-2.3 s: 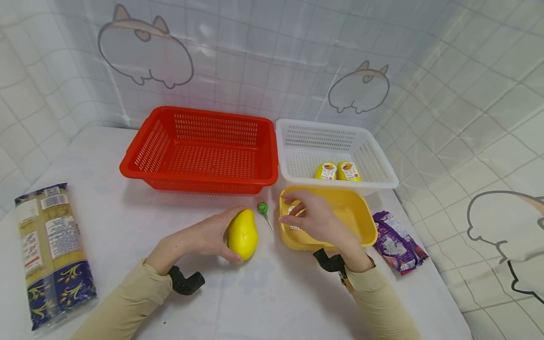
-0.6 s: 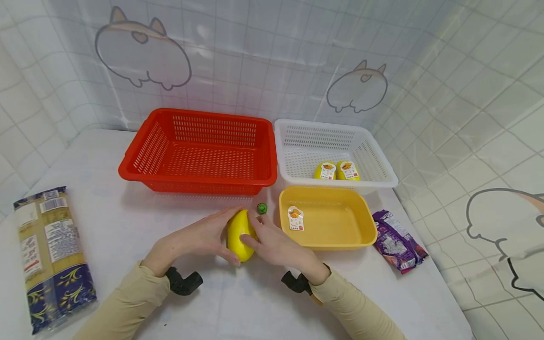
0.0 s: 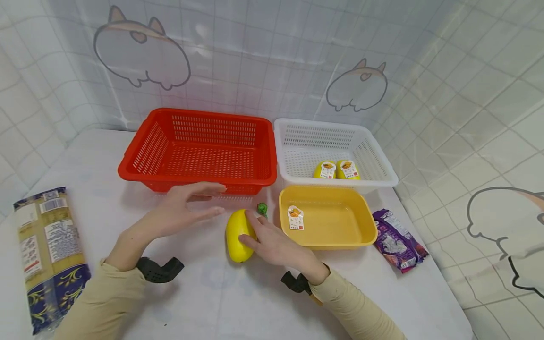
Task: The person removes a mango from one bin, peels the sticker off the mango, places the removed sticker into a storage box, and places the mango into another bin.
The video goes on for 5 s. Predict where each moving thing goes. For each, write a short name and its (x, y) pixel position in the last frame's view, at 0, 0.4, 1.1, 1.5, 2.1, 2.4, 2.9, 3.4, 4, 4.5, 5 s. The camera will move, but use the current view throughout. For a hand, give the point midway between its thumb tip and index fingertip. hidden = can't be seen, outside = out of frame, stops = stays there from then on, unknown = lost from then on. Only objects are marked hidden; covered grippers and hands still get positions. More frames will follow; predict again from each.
plain yellow mango: (240, 235) (238, 236) (236, 237) (236, 238) (235, 236) (237, 234) (238, 216) (232, 192) (221, 170) (215, 160) (207, 149)
left hand: (214, 201) (156, 158) (117, 161) stops
right hand: (234, 224) (232, 225) (227, 228) (225, 229) (225, 228) (227, 224) (229, 205) (224, 179) (212, 157) (205, 147) (196, 137)

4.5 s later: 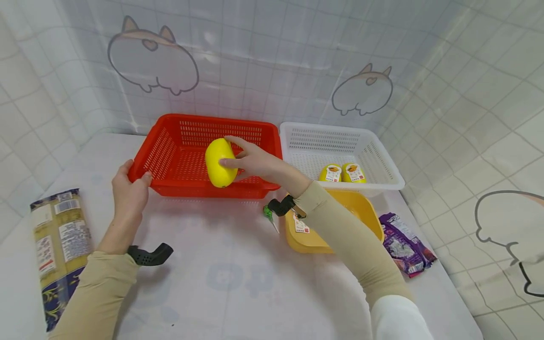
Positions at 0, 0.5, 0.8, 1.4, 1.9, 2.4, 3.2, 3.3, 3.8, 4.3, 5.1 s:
plain yellow mango: (221, 162) (214, 151) (211, 148) (212, 139) (218, 147) (222, 158) (220, 163) stops
right hand: (212, 150) (203, 140) (202, 136) (203, 127) (210, 136) (212, 149) (212, 155) (212, 156) (212, 158) (212, 158) (214, 154)

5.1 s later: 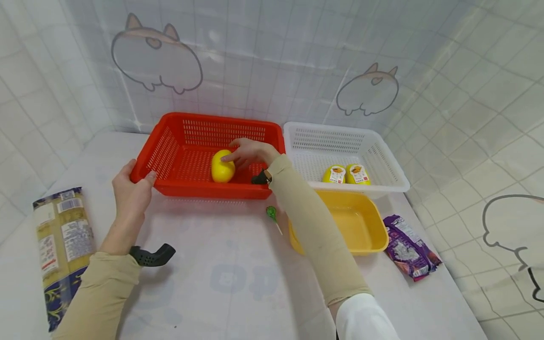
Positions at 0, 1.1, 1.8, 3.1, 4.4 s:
right hand: (217, 154) (221, 140) (226, 145) (270, 149) (318, 150)

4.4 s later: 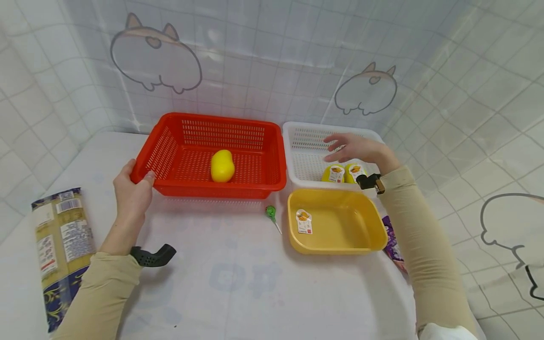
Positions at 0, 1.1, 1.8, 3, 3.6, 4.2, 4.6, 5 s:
right hand: (318, 150) (329, 164) (326, 171) (314, 174) (314, 174) (316, 169) (317, 166) (318, 164)

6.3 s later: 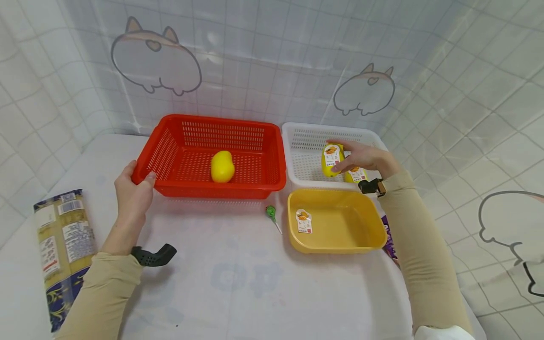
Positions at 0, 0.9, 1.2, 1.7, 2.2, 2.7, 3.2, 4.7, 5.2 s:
yellow mango with sticker: (332, 160) (331, 162) (330, 163) (324, 168) (318, 178) (311, 186) (301, 194) (257, 233) (252, 238)
right hand: (323, 155) (321, 158) (320, 158) (315, 165) (310, 174) (303, 182) (293, 192) (244, 231) (239, 237)

